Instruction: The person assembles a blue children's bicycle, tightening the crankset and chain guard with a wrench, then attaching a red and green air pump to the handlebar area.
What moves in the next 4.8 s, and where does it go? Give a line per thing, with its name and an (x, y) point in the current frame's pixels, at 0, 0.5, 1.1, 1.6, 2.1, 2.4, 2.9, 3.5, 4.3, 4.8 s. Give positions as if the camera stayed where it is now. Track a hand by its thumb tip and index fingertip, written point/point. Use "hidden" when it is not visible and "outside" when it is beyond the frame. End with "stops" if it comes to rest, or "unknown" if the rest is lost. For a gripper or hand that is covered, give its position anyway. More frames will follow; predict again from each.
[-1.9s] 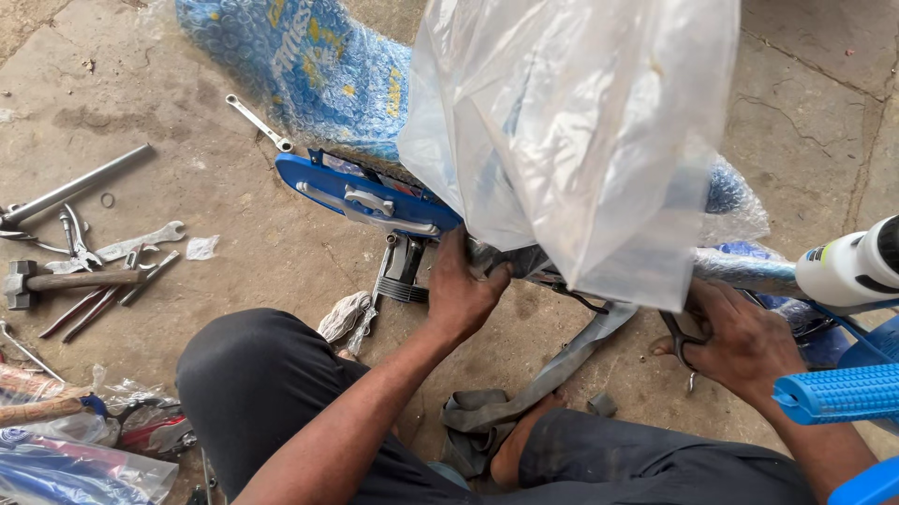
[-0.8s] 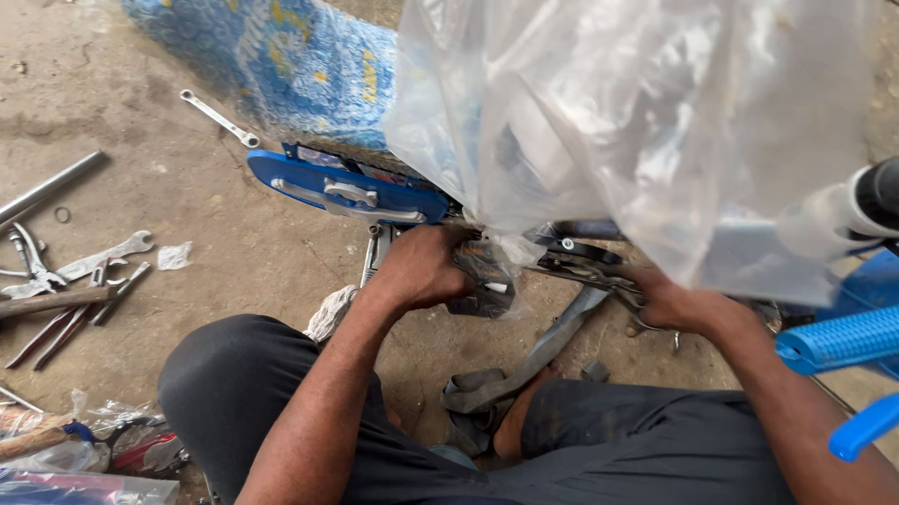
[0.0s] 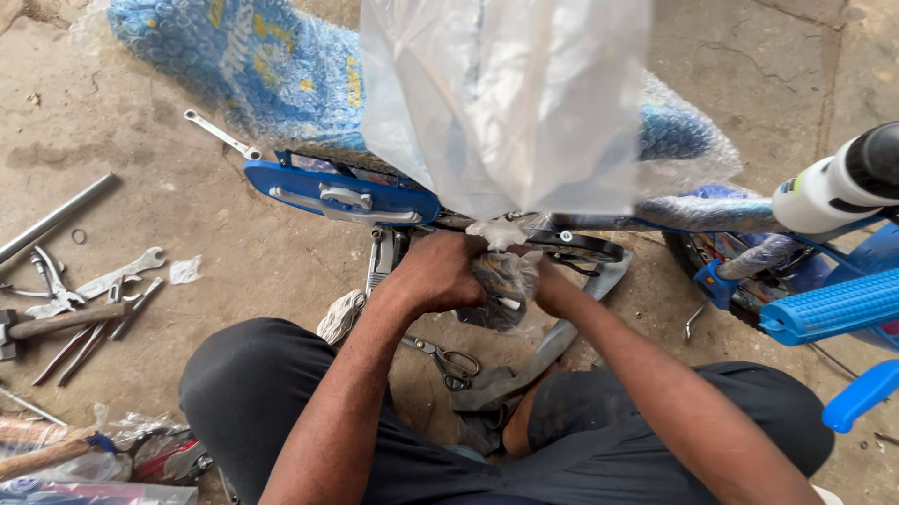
black pedal with orange reflector: (508, 281) (525, 305) (544, 233) (554, 255) (564, 280) (547, 252) (571, 252) (592, 259) (585, 260) (567, 258)
black pedal with orange reflector: (486, 303) (500, 331) (502, 232) (525, 250) (525, 277) (503, 251) (527, 267) (498, 243) (543, 255) (514, 243)
small clear plastic bag: (503, 289) (525, 324) (516, 229) (532, 245) (536, 267) (509, 263) (530, 259) (538, 259) (478, 341) (478, 341)
white cloth tie strip: (497, 233) (551, 287) (524, 304) stops
left hand: (470, 293)/(476, 262) (491, 322)/(513, 280) (537, 268)/(510, 218) (566, 277)/(530, 238) (555, 320)/(534, 264) (541, 278)/(510, 231) (529, 227)/(526, 250) (520, 236)/(509, 248) (578, 303)/(542, 219) (555, 273)/(511, 231)
right hand: (501, 240)/(484, 241) (542, 268)/(535, 251) (544, 249)/(555, 232) (573, 231)/(576, 226) (554, 241)/(556, 240) (543, 256)/(544, 235) (558, 267)/(552, 223) (593, 253)/(583, 223) (623, 230)/(578, 226) (594, 222)/(554, 227)

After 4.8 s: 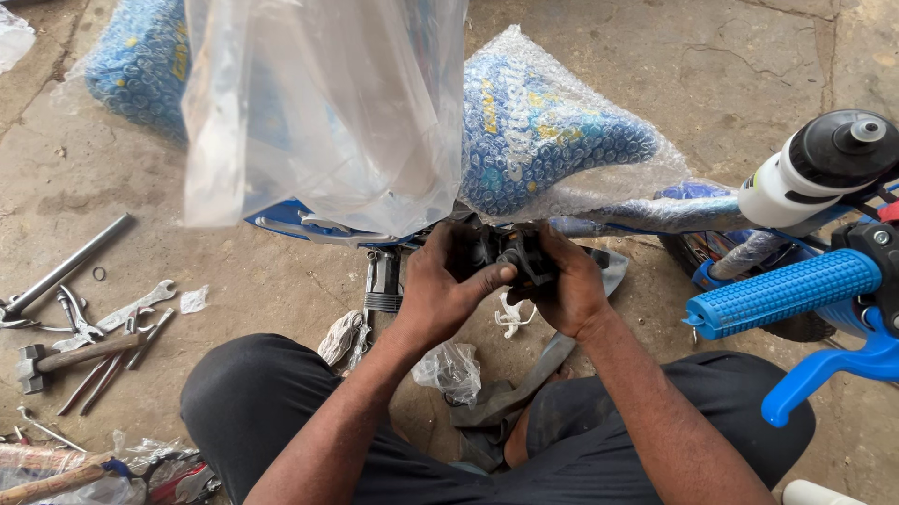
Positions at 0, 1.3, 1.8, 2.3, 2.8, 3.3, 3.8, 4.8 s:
black pedal with orange reflector: (531, 261) hidden (645, 341) (574, 312) (579, 309) (578, 306) (583, 308) (583, 313)
black pedal with orange reflector: (476, 250) (488, 309) stops
left hand: (511, 275)/(470, 238) (587, 266)/(581, 282) (573, 247)/(591, 261) (578, 275)/(596, 281) (587, 271)/(592, 275) (583, 268)/(591, 274) (595, 271)/(593, 274) (589, 278)/(586, 279)
right hand: (552, 224)/(516, 232) (637, 283)/(650, 280) (658, 309)/(660, 302) (569, 318)/(588, 306) (576, 314)/(589, 304) stops

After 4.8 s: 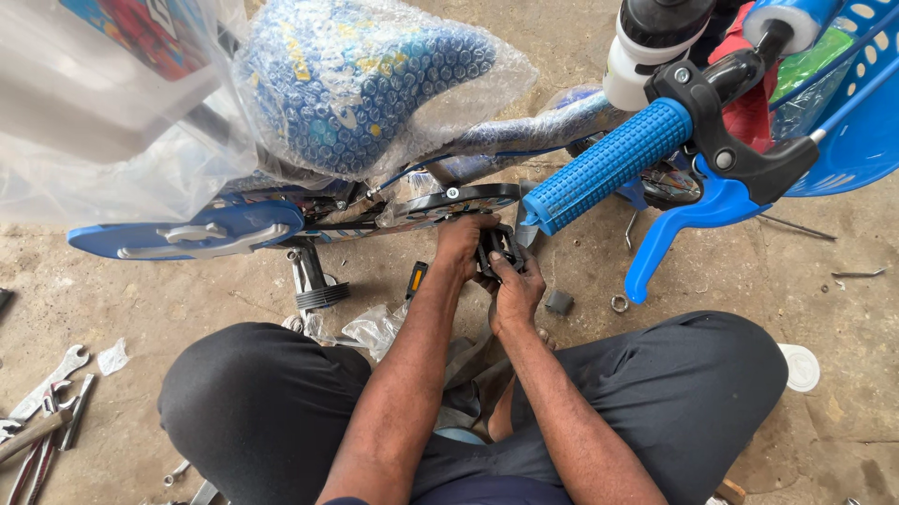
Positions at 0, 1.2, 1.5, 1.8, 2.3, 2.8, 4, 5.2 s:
black pedal with orange reflector: (500, 251) (496, 252) (497, 252) (495, 248) (493, 249) (492, 247) (487, 246) (495, 233)
left hand: (497, 215)/(495, 217) (487, 215)/(486, 216) (494, 214)/(491, 215) (492, 205)/(492, 210) (490, 209)/(484, 213) (488, 209)/(484, 212) (472, 201)/(483, 207) (261, 215)/(235, 225)
right hand: (496, 252)/(508, 237) (492, 256)/(495, 247) (494, 256)/(495, 248) (489, 251)/(491, 242) (492, 248)/(486, 243) (486, 250)/(484, 247) (500, 236)/(489, 234) (291, 266)/(301, 256)

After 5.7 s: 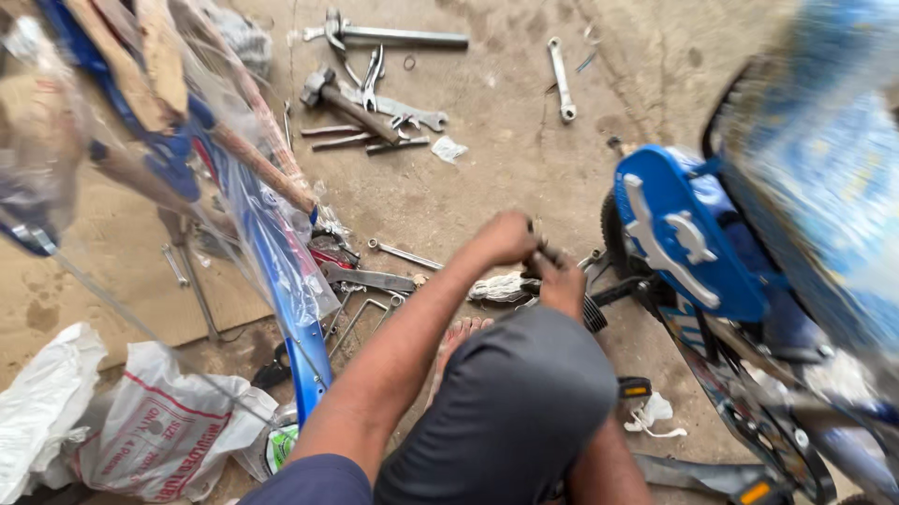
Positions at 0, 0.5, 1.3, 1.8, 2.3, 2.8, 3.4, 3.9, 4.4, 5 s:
black pedal with orange reflector: (759, 492) (759, 492) (759, 492) (759, 492) (759, 492) outside (665, 408) (713, 502) (691, 428) (668, 417)
flat dark open-end wrench: (374, 279) (374, 279) (476, 273) outside outside outside (755, 447) outside (796, 461) (730, 428)
left hand: (542, 239)/(532, 236) (469, 249)/(466, 241) (454, 275)/(456, 269) outside (753, 478)/(714, 435) outside/(734, 489) (671, 411)/(666, 394) outside/(722, 495) (696, 427)/(696, 426) (673, 414)/(674, 415)
right hand: (529, 235)/(525, 228) (476, 262)/(484, 223) (582, 304)/(590, 288) outside outside outside (751, 480)/(752, 469) outside (783, 499)/(789, 492) (711, 420)/(712, 409)

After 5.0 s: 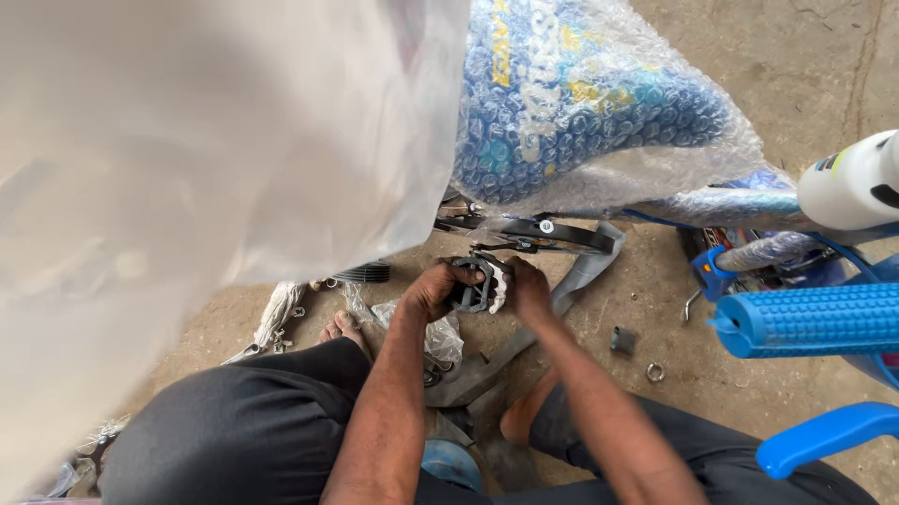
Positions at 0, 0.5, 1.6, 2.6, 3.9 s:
black pedal with orange reflector: (476, 285) (531, 295) (535, 278) (546, 277) (528, 285)
flat dark open-end wrench: (501, 257) (601, 283) (596, 250) (447, 259) (546, 236)
left hand: (484, 275)/(489, 272) (553, 289)/(539, 284) (551, 268)/(546, 260) (560, 253)/(550, 248) (543, 261)/(524, 229)
right hand: (498, 258)/(492, 248) (637, 301)/(640, 293) (633, 265)/(631, 261) (366, 270)/(386, 210) (543, 178)/(550, 170)

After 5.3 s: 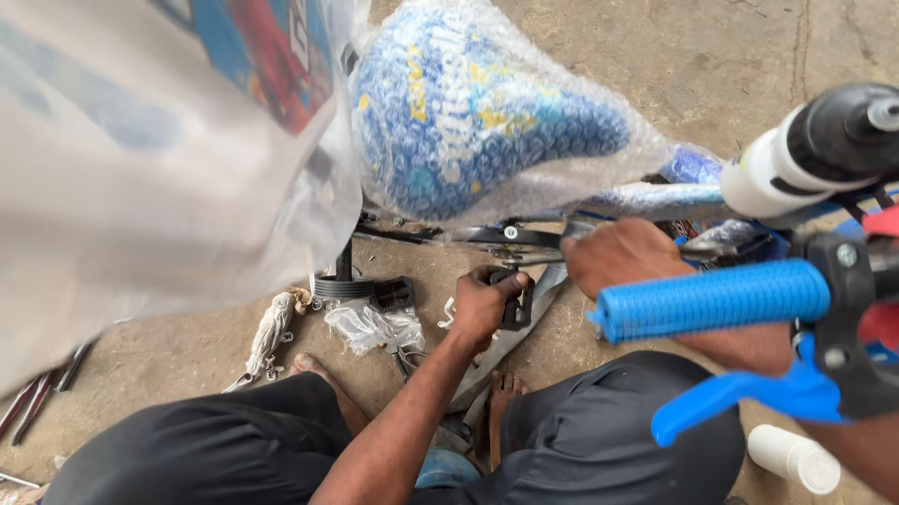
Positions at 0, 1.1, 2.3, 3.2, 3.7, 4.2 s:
black pedal with orange reflector: (513, 299) (465, 287) (447, 280) (456, 284) (469, 265) (469, 267)
flat dark open-end wrench: (551, 258) (496, 260) (478, 254) (520, 291) (472, 238) (455, 233)
left hand: (526, 275)/(516, 275) (479, 271)/(455, 271) (467, 275)/(447, 275) (473, 275)/(452, 274) (482, 257)/(463, 250) (480, 256)/(465, 249)
right hand: (591, 260)/(592, 249) (503, 267)/(508, 258) (510, 282)/(515, 279) (534, 307)/(537, 281) (499, 243)/(505, 242) (505, 249)/(505, 234)

